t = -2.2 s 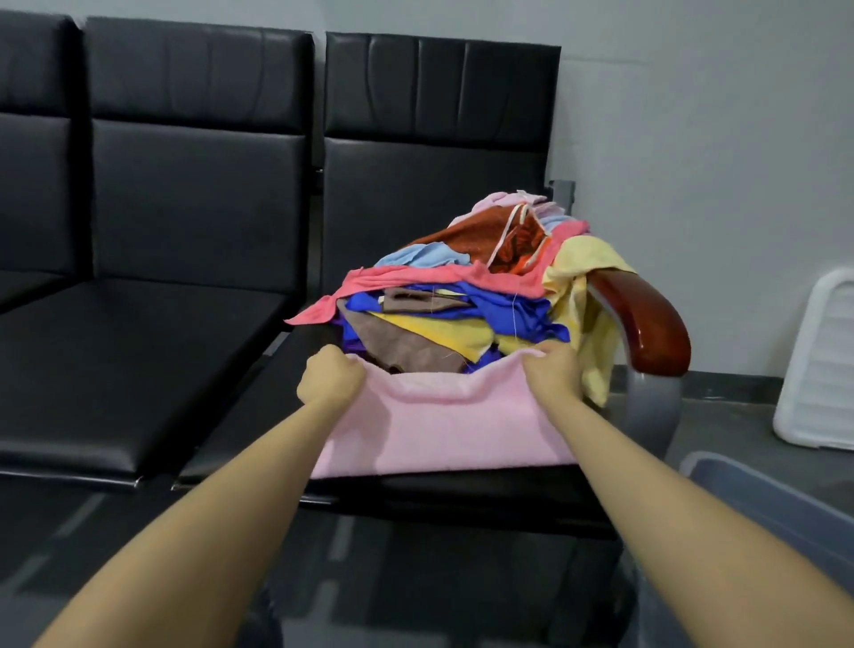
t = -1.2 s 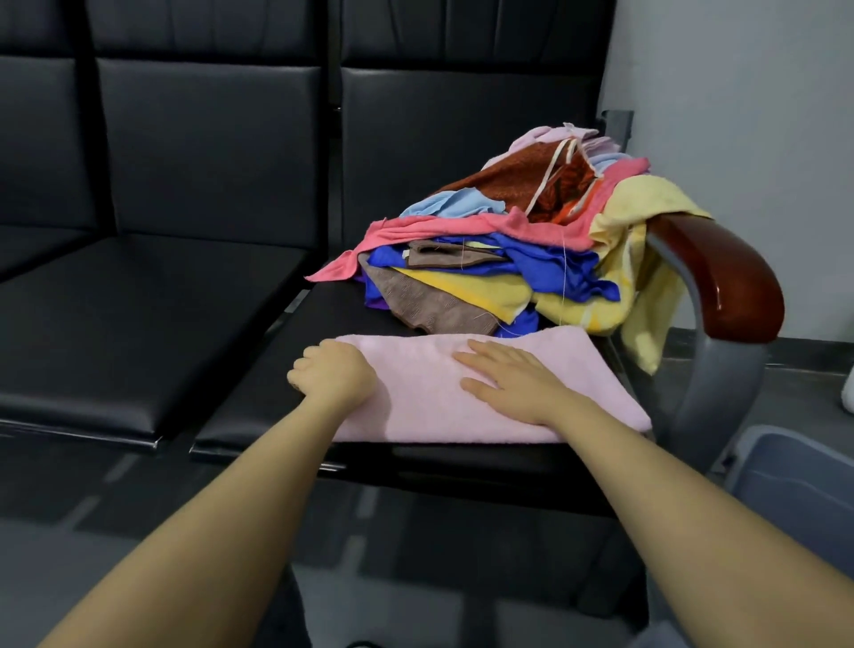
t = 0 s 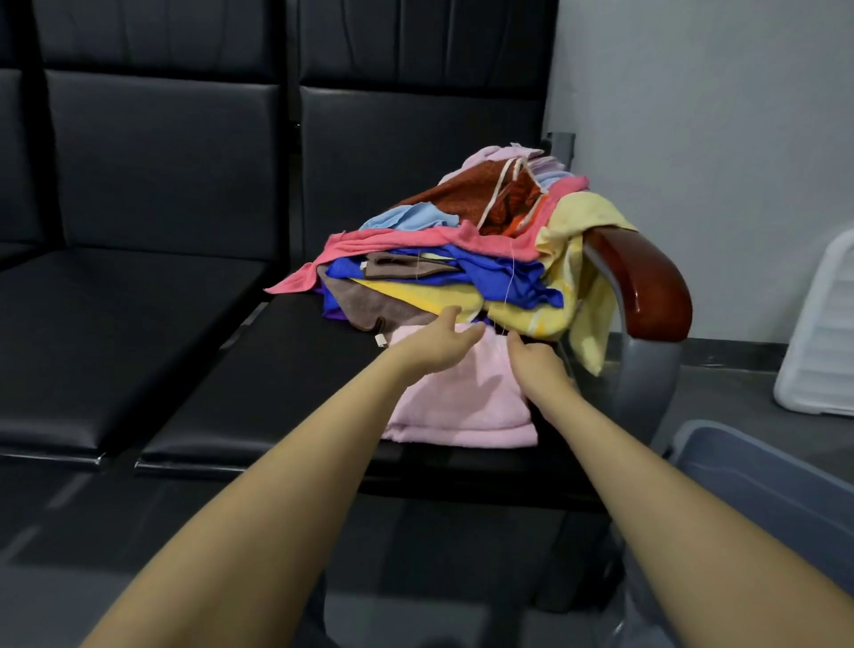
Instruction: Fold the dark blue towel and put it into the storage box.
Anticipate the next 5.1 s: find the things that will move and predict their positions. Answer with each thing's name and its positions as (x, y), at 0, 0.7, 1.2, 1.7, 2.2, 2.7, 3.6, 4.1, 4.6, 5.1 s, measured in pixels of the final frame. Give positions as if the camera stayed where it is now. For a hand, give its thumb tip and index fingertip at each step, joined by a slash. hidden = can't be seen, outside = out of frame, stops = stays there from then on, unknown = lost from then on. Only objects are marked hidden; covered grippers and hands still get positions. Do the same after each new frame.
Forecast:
light pink towel: (463, 394) (464, 391) (455, 393) (455, 340) (682, 328) outside outside outside outside outside
left hand: (484, 323)/(460, 307) (425, 366)/(391, 335) (412, 356)/(383, 346) (415, 291)/(385, 277) (625, 266)/(580, 241) (852, 422)/(821, 409) (820, 646)/(811, 610) (838, 628)/(822, 605) outside/(836, 474) (681, 299)/(671, 300)
right hand: (513, 329)/(511, 352) (500, 374)/(529, 355) (475, 363)/(514, 364) (501, 302)/(525, 291) (766, 283)/(802, 301) outside outside outside outside (780, 335)/(744, 333)

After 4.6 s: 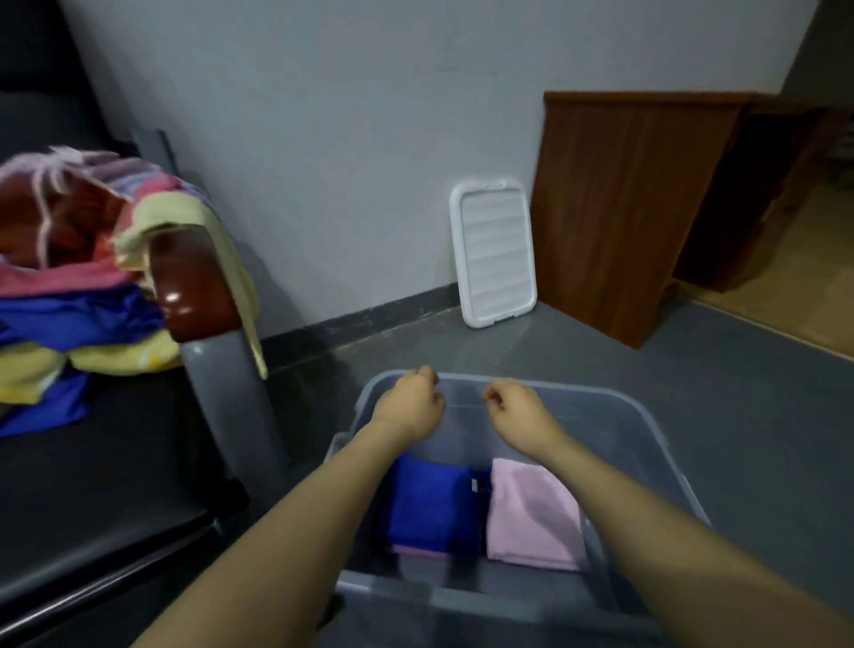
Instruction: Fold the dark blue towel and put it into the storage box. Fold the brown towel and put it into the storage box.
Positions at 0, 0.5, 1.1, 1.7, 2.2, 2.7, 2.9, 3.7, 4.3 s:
dark blue towel: (87, 315) (87, 315) (87, 315) (52, 315) (17, 286) outside outside (15, 396) outside
left hand: (436, 389)/(431, 379) (142, 292)/(154, 294) outside outside/(5, 299) outside outside outside outside outside
right hand: (498, 401)/(486, 404) (258, 296)/(248, 303) (47, 268)/(43, 272) (43, 304)/(47, 284) outside outside outside outside (4, 211)/(10, 224)

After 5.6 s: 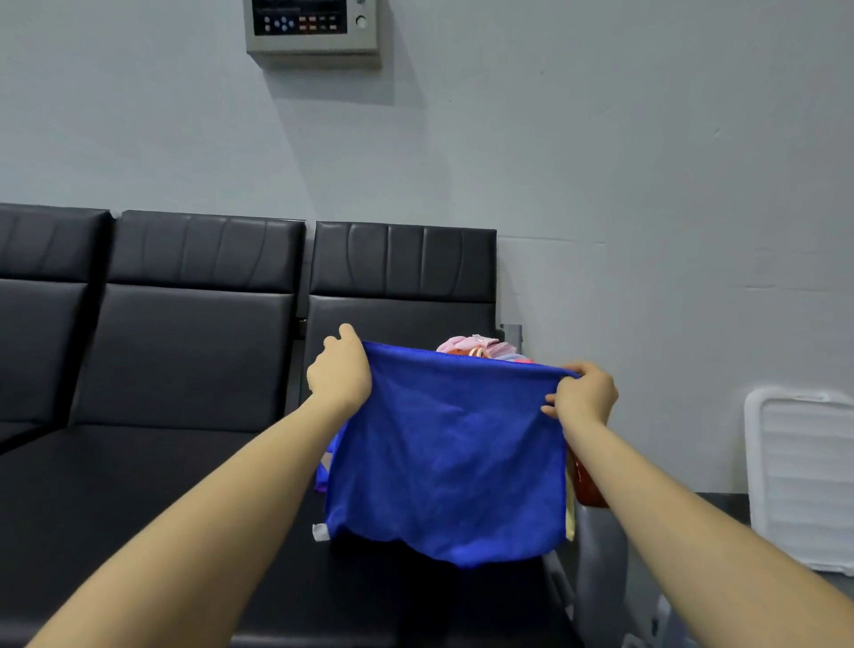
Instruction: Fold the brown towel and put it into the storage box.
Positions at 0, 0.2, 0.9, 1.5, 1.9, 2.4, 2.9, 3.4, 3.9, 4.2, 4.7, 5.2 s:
dark blue towel: (450, 454) (444, 445) (439, 451) (434, 556) (432, 543) (421, 551) (411, 562) (476, 570) (465, 563) (460, 559) (445, 560) (445, 562)
left hand: (342, 358)/(343, 343) (344, 344)/(349, 333) (326, 387)/(336, 385) (348, 494)/(339, 501) (345, 492)/(330, 493) (326, 543)/(302, 542) (361, 486)/(350, 493) (493, 510)/(495, 520) (426, 536)/(391, 527) (399, 537)/(395, 516) (384, 544)/(375, 514) (397, 542)/(394, 503)
right hand: (575, 392)/(558, 370) (560, 377)/(545, 357) (562, 406)/(545, 395) (520, 496)/(524, 500) (515, 495)/(524, 483) (431, 541)/(423, 517) (406, 559)/(407, 529) (512, 510)/(504, 527) (488, 539)/(526, 528) (496, 527)/(511, 534) (481, 541)/(492, 530) (462, 534)/(498, 538)

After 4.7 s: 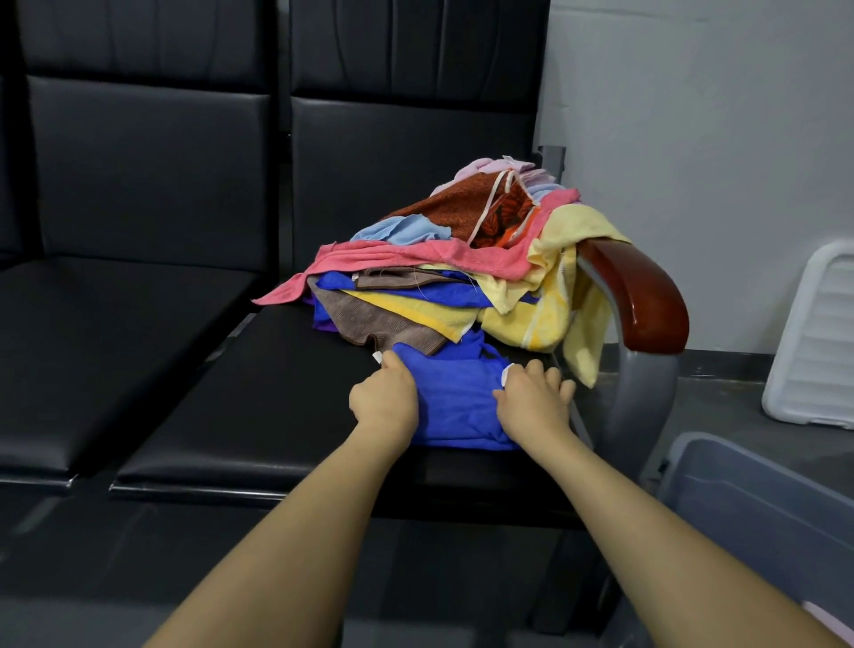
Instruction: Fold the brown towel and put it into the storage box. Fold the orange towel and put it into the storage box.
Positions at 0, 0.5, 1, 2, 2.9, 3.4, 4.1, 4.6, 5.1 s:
dark blue towel: (456, 401) (457, 403) (506, 361) (821, 529) (707, 609) (735, 608) (740, 603) stops
left hand: (389, 383)/(378, 353) (404, 382)/(400, 343) (457, 320)/(459, 277) (747, 481)/(758, 451) (683, 597)/(687, 558) (719, 559)/(709, 536) (797, 354)/(777, 342) (574, 243)/(562, 239) (426, 266)/(426, 278)
right hand: (497, 384)/(510, 374) (476, 377)/(515, 383) (539, 320)/(570, 328) outside (767, 629)/(750, 580) (802, 615)/(794, 603) outside/(843, 405) (650, 260)/(626, 259) (489, 273)/(475, 273)

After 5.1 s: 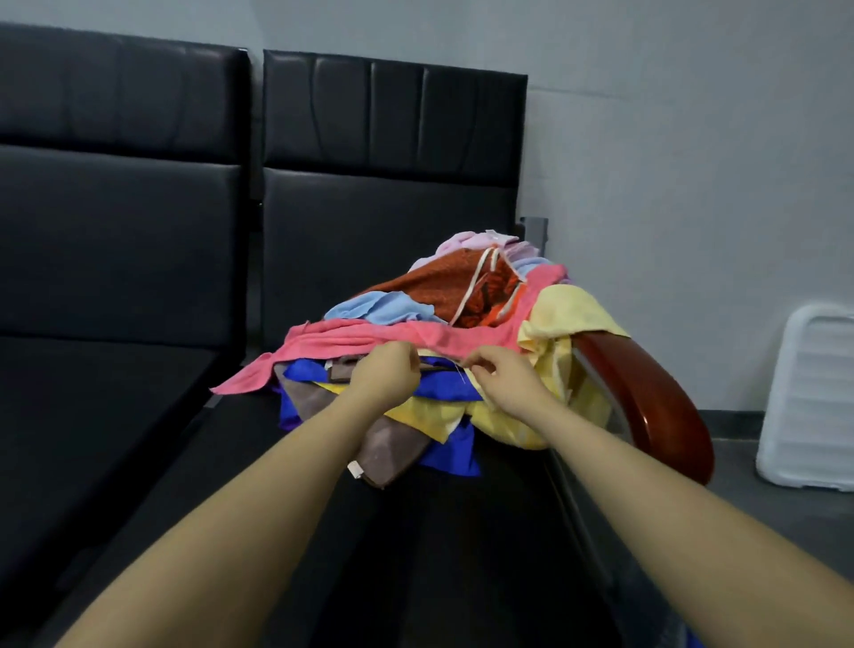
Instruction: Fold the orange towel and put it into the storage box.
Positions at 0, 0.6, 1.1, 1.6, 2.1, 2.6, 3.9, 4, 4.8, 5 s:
brown towel: (347, 370) (381, 369) (397, 369) (412, 341) (420, 309) (444, 308) (431, 420) (431, 464) (411, 500) (403, 502)
left hand: (407, 361)/(408, 375) (396, 389)/(402, 363) (388, 375)/(390, 371) (367, 340)/(375, 331) (367, 285)/(373, 284) (373, 190)/(379, 199) (278, 350)/(291, 367) (281, 375)/(292, 397) (319, 434)/(316, 435) (333, 459)/(302, 439)
right hand: (477, 367)/(462, 365) (452, 401)/(441, 368) (426, 377)/(418, 357) (454, 319)/(445, 322) (463, 268)/(454, 274) (508, 233)/(506, 208) (574, 342)/(563, 358) (571, 367)/(561, 371) (495, 438)/(495, 431) (457, 457)/(452, 431)

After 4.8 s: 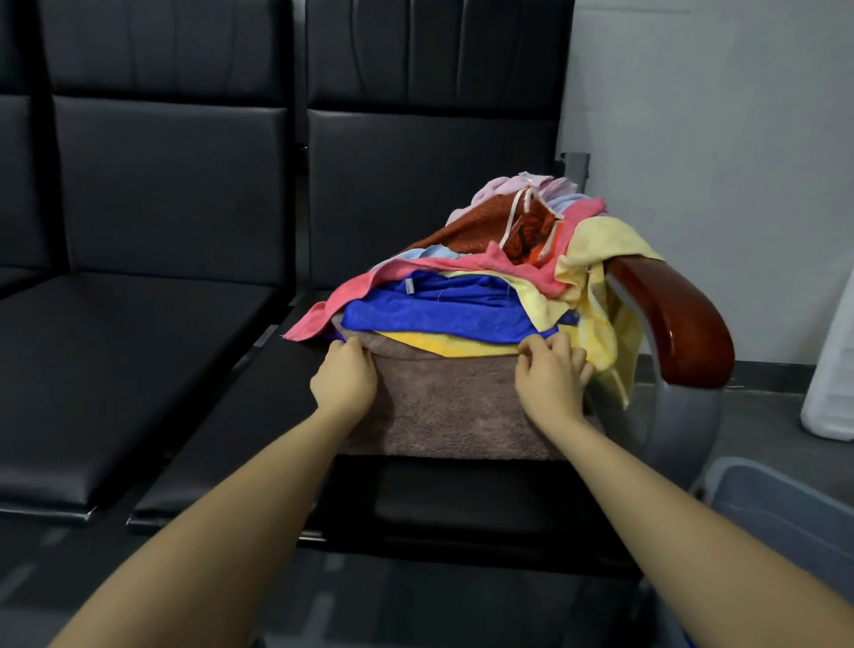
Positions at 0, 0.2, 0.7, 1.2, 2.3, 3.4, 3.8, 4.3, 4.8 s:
brown towel: (447, 405) (440, 408) (434, 411) (464, 412) (520, 413) (541, 328) (816, 343) outside (760, 625)
left hand: (366, 346)/(364, 349) (378, 369)/(351, 352) (353, 386)/(335, 388) (439, 355)/(444, 356) (484, 404)/(473, 374) (494, 329)/(493, 279) (707, 336)/(741, 275) (849, 512)/outside (727, 586)/(737, 563)
right hand: (525, 354)/(526, 350) (490, 370)/(485, 348) (438, 420)/(433, 386) (481, 394)/(487, 378) (559, 400)/(593, 392) (583, 315)/(613, 304) outside outside outside/(776, 639)

